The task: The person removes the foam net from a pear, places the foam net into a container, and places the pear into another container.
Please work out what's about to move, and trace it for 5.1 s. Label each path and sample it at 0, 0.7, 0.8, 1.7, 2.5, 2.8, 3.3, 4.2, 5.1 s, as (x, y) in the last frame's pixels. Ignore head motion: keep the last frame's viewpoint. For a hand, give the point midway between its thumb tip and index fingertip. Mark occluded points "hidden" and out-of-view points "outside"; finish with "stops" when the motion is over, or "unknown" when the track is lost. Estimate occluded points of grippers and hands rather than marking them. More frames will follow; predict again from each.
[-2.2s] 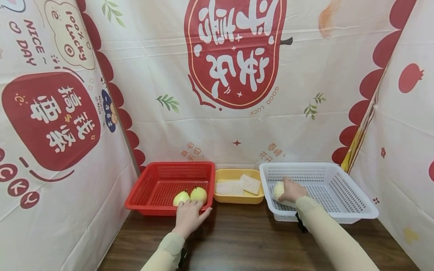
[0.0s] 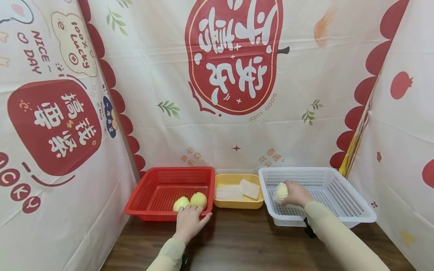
yellow pear: (283, 192) (283, 191) (283, 191) (283, 187) (276, 188) (271, 188) (262, 194) (249, 204) (242, 217)
white foam net: (281, 192) (282, 191) (282, 191) (282, 187) (276, 188) (271, 188) (261, 194) (247, 205) (241, 218)
right hand: (290, 193) (290, 192) (290, 192) (290, 188) (282, 189) (278, 189) (269, 195) (255, 206) (249, 219)

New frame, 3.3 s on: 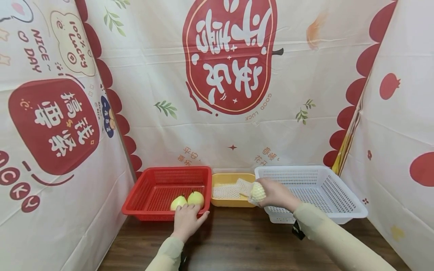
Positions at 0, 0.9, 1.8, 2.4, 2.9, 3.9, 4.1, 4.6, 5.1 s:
yellow pear: (258, 192) (245, 202) (239, 216) (239, 224) stops
white foam net: (257, 193) (244, 203) (237, 217) (237, 225) stops
left hand: (212, 212) (212, 212) (211, 212) (212, 212) (212, 211) (232, 216) (236, 219) (240, 224) (243, 225)
right hand: (264, 194) (251, 204) (245, 217) (245, 226) stops

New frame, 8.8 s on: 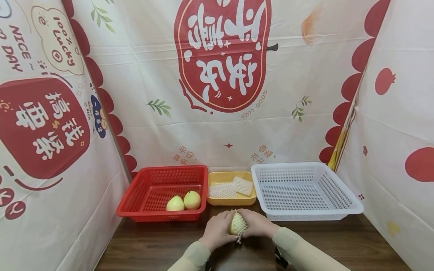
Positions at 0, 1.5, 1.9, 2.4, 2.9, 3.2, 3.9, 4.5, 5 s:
yellow pear: (237, 224) (233, 224) (231, 223) (228, 223) (226, 223) (225, 223) (223, 225) stops
white foam net: (240, 224) (241, 223) (241, 222) (242, 222) (243, 222) (244, 223) (248, 224) (244, 215) (240, 199)
left hand: (244, 224) (240, 224) (238, 224) (235, 222) (232, 222) stops
right hand: (245, 224) (247, 224) (250, 224) (251, 223) (256, 225) (259, 225) (265, 225) (261, 216) (255, 200)

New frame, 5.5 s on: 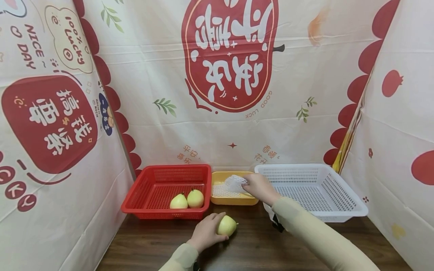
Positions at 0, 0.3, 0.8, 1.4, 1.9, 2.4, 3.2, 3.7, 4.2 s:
right hand: (251, 186) (249, 186) (246, 189) (246, 192) (246, 182) (247, 185) (238, 194) stops

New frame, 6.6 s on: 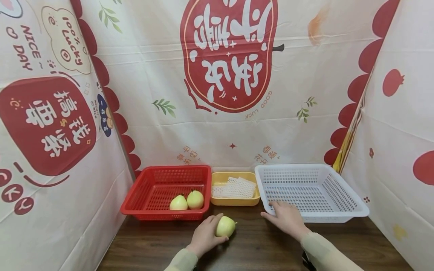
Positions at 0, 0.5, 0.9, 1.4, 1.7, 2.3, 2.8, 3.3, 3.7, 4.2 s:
yellow pear: (225, 227) (225, 226) (225, 227) (225, 226) (224, 226) (226, 224) (228, 219) (225, 217) (221, 214) (214, 207)
left hand: (232, 225) (232, 225) (232, 225) (233, 224) (232, 223) (234, 221) (235, 217) (233, 216) (230, 213) (222, 206)

